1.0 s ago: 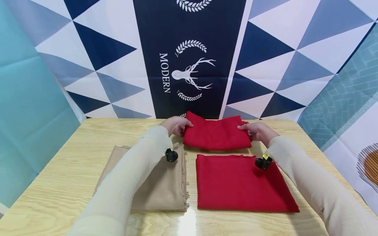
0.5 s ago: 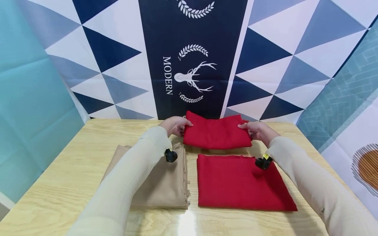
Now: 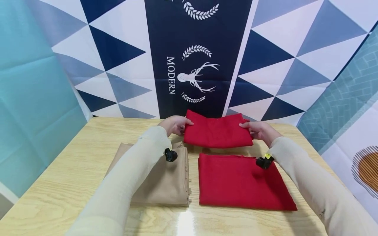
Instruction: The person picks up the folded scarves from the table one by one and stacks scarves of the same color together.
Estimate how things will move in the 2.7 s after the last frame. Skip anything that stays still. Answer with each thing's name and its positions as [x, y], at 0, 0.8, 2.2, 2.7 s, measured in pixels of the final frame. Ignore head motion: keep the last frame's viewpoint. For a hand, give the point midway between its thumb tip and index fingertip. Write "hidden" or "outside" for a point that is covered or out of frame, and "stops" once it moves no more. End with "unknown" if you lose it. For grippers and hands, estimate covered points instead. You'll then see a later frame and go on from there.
right hand: [246, 125] [250, 123] [254, 126] unknown

